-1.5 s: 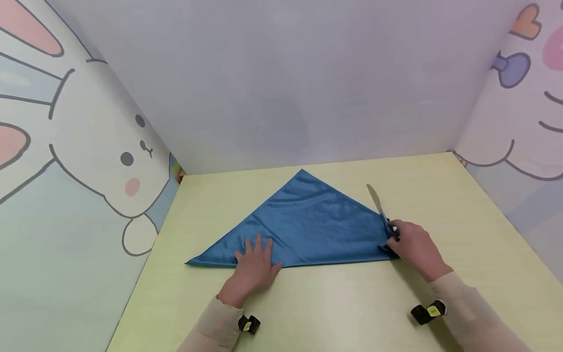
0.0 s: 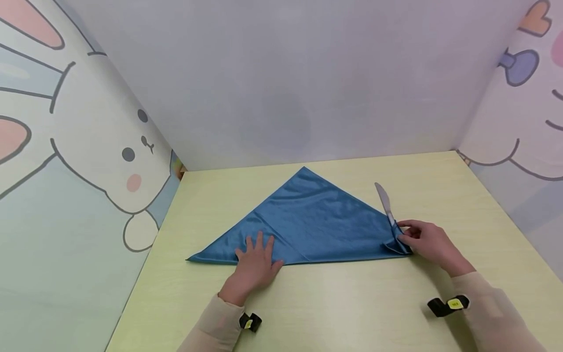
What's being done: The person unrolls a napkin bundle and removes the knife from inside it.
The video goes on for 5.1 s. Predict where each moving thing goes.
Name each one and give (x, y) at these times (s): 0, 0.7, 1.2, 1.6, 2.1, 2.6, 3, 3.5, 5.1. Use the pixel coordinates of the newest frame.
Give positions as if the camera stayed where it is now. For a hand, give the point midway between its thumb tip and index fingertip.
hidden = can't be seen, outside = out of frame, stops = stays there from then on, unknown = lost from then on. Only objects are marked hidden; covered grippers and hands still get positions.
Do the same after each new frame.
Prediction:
silver table knife: (389, 212) (389, 213) (390, 213) (390, 213) (391, 212) (396, 210) (398, 210) (399, 211) (401, 214)
right hand: (401, 233) (400, 240) (403, 240) (403, 240) (405, 239) (412, 237) (414, 237) (416, 238) (402, 245)

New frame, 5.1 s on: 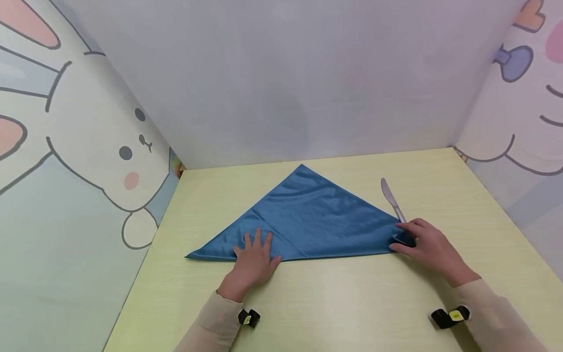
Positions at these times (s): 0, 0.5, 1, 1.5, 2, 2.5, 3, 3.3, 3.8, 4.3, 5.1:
right hand: (399, 241) (413, 233) (426, 229) (434, 237) (436, 240) (439, 242) (431, 234) (412, 229) (404, 231) (408, 229) (407, 225)

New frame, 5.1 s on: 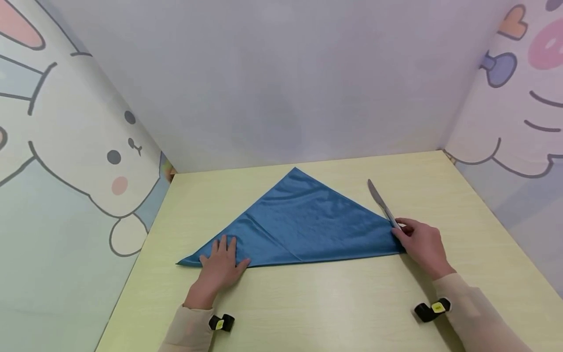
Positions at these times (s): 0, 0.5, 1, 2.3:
silver table knife: (386, 209) (387, 213) (381, 213) (402, 196)
right hand: (399, 227) (397, 224) (394, 224) (412, 208)

